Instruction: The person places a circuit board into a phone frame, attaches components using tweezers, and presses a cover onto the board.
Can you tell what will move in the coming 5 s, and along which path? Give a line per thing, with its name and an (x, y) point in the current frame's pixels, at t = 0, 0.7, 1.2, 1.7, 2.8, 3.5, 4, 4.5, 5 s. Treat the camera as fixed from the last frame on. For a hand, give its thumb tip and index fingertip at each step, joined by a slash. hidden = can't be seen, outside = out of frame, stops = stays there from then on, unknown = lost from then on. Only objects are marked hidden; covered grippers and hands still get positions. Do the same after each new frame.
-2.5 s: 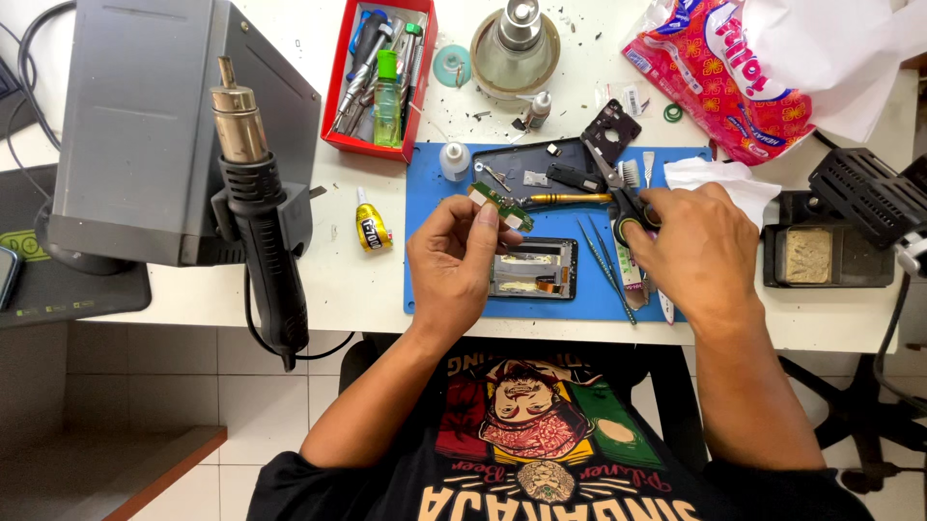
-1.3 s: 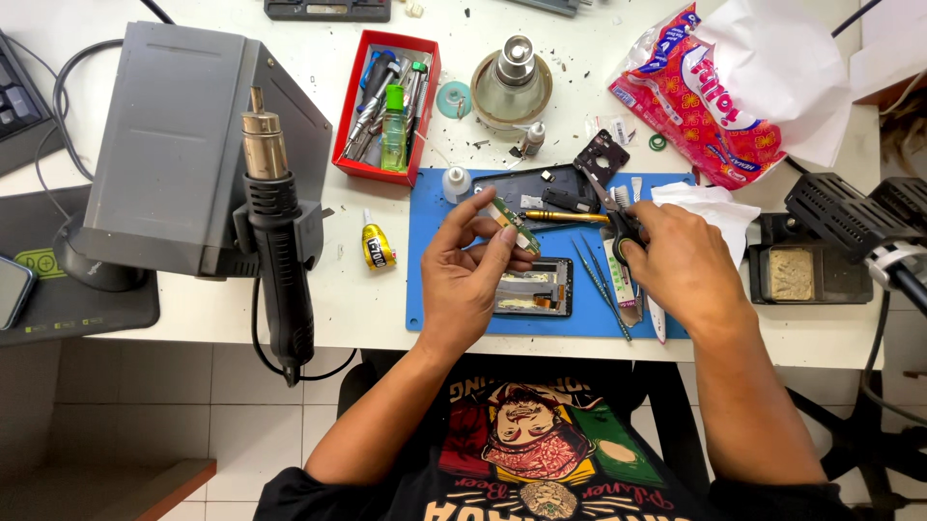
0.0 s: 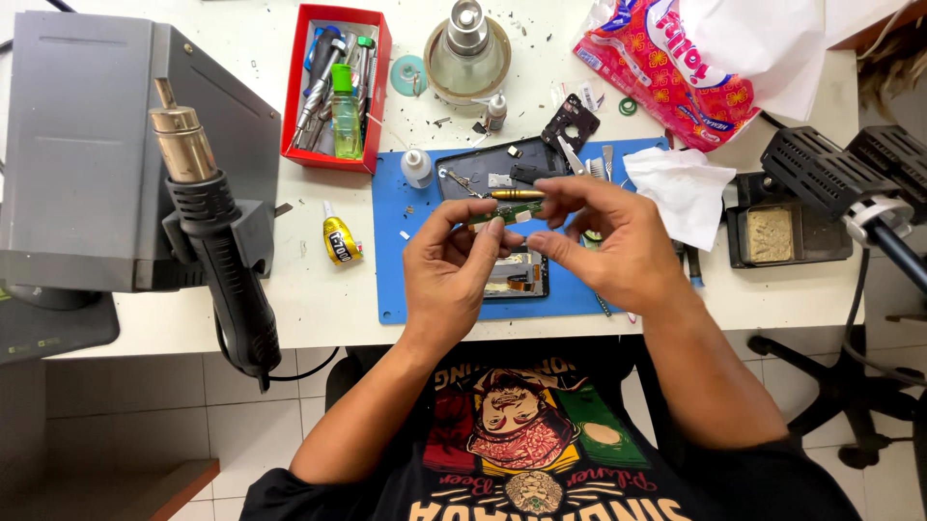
small green circuit board: (507, 213) (503, 220) (515, 209) (500, 198) (474, 189) (475, 196) stops
green metal tweezers: (601, 301) (601, 301) (601, 301) (601, 301) (596, 251) (552, 251) (527, 241) (522, 256) (525, 259)
left hand: (496, 227)/(497, 208) (500, 233)/(499, 220) (510, 230)/(502, 216) (508, 218)/(506, 218) (461, 195)/(470, 160) (467, 201)/(462, 152) stops
right hand: (531, 236)/(538, 185) (533, 193)/(518, 196) (526, 196)/(524, 184) (568, 211)/(555, 198) (579, 222)/(570, 184) (511, 208)/(507, 190) (505, 205)/(496, 188) (500, 210)/(491, 196) (505, 206)/(498, 189)

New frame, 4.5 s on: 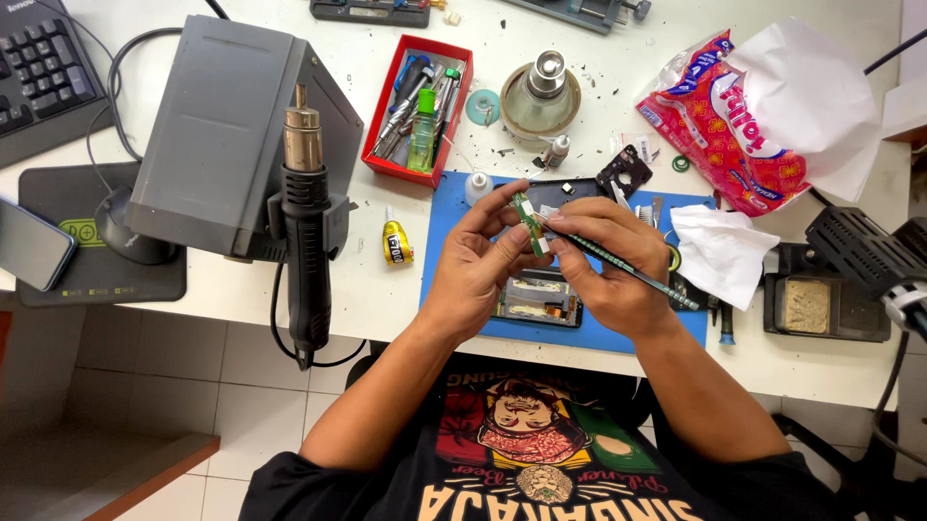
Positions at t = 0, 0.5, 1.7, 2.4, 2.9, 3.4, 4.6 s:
small green circuit board: (532, 224) (534, 224) (535, 238) (547, 247) (542, 242) (544, 230) (534, 237)
green metal tweezers: (623, 265) (625, 266) (645, 281) (659, 285) (658, 281) (641, 294) (643, 291)
left hand: (521, 228)/(523, 184) (524, 229)/(524, 184) (528, 240)/(531, 198) (543, 241)/(547, 213) (531, 238)/(536, 205) (539, 244)/(533, 198) (530, 242)/(530, 204)
right hand: (558, 237)/(553, 223) (564, 235)/(560, 218) (604, 234)/(595, 228) (612, 267)/(609, 256) (616, 262)/(610, 250) (579, 280)/(583, 261) (578, 283)/(582, 264)

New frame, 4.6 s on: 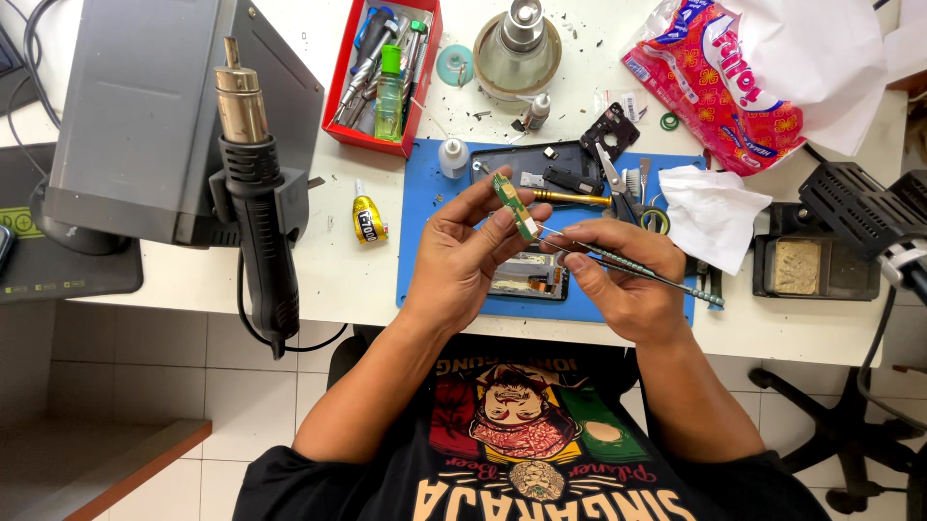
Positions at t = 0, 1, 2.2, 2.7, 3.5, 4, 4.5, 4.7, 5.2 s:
small green circuit board: (516, 208) (507, 207) (508, 209) (517, 212) (554, 221) (563, 226) (583, 242) (582, 247) (581, 256)
green metal tweezers: (634, 268) (622, 281) (621, 271) (647, 278) (609, 302) (591, 281) stops
left hand: (511, 214)/(510, 172) (500, 214)/(500, 172) (501, 215)/(502, 175) (510, 218)/(514, 179) (558, 236)/(549, 198) (559, 223)/(559, 197) (575, 235)/(587, 211) (576, 238)/(589, 216) (572, 254)/(579, 198)
right hand: (564, 256)/(567, 235) (561, 258)/(560, 243) (560, 252)/(557, 241) (595, 247)/(587, 241) (608, 243)/(582, 235) (619, 238)/(608, 212) (574, 276)/(595, 206) (572, 276)/(593, 212) (572, 287)/(593, 221)

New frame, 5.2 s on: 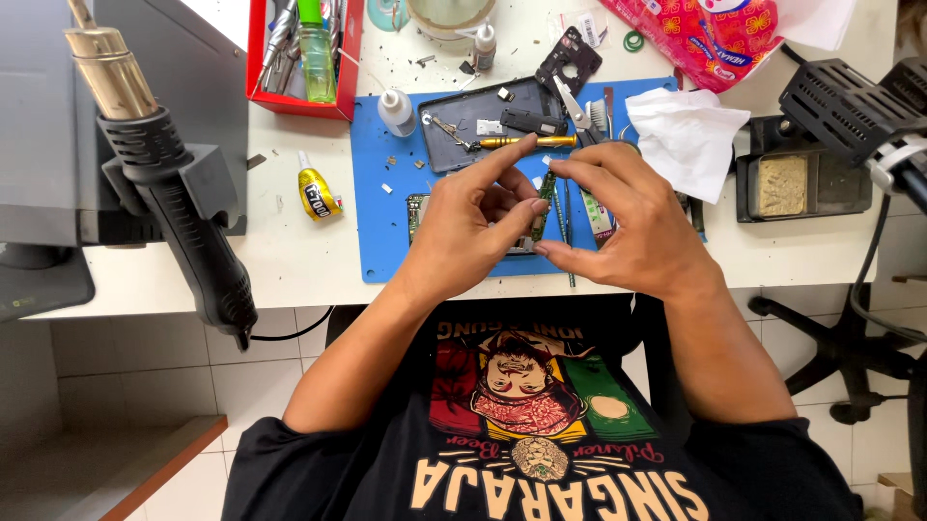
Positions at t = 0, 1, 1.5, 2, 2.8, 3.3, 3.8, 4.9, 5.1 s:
small green circuit board: (543, 205) (530, 220) stops
left hand: (534, 205)/(534, 141) (476, 235)/(483, 227) (482, 235)/(502, 220) (488, 230)/(514, 220) stops
right hand: (537, 240)/(550, 164) (528, 242)/(535, 191) (530, 245)/(532, 195) (530, 243)/(530, 192) (530, 233)/(535, 196) (530, 236)/(534, 194) (526, 239)/(536, 190) (523, 246)/(530, 196) (527, 238)/(528, 195)

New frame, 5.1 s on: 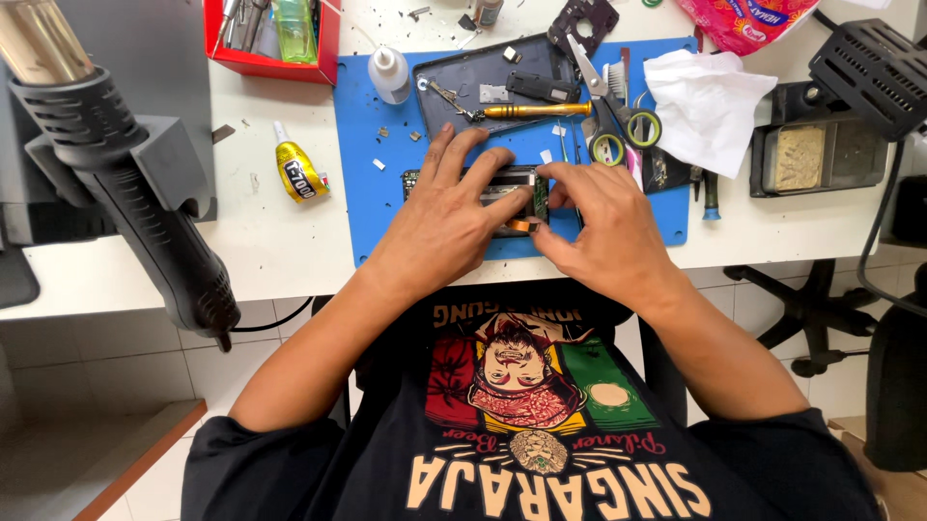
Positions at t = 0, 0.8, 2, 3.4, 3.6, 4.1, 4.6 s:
right hand: (535, 218)/(538, 171) (546, 215)/(556, 194) (538, 214)/(541, 191) (572, 206)/(552, 204) (571, 224)/(549, 228) (567, 223)/(544, 224) (566, 195)/(553, 187)

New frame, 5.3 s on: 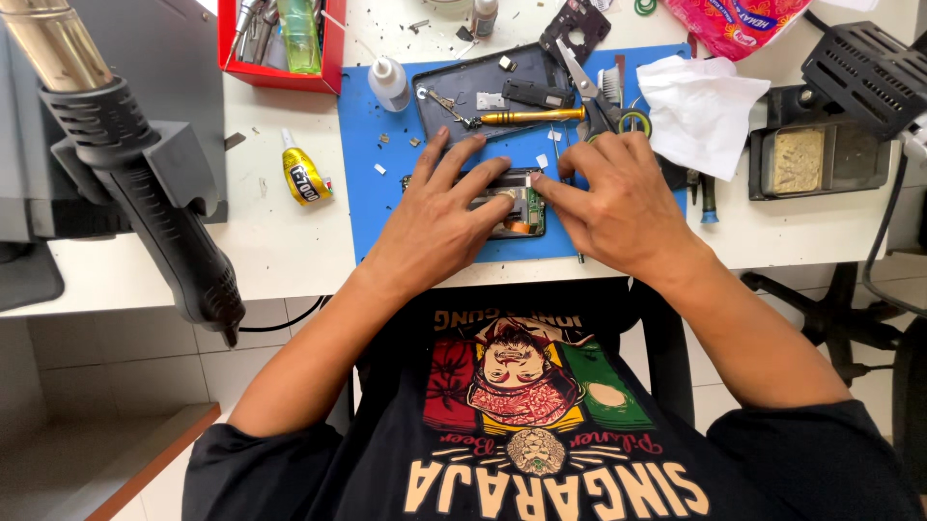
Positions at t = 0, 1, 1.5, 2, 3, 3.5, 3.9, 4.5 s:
left hand: (501, 212)/(502, 203) (488, 199)/(508, 178) (486, 208)/(510, 186) (491, 210)/(516, 188) (486, 245)/(482, 185) (480, 237)/(475, 182) (477, 240)/(466, 183) (492, 244)/(473, 184)
right hand: (547, 192)/(536, 183) (537, 185)/(535, 177) stops

